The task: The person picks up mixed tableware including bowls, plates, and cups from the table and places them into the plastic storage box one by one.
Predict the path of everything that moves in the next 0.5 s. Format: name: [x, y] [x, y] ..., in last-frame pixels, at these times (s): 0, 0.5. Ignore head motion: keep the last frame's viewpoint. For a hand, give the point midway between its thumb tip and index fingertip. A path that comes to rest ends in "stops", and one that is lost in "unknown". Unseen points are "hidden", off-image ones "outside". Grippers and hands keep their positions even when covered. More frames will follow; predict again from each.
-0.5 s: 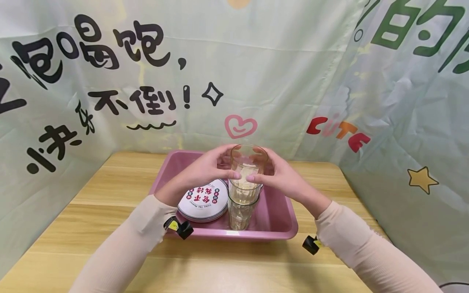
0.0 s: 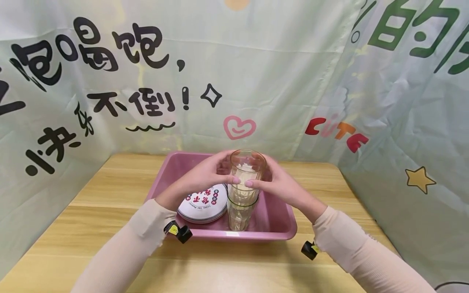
left hand: [245, 165] [235, 168]

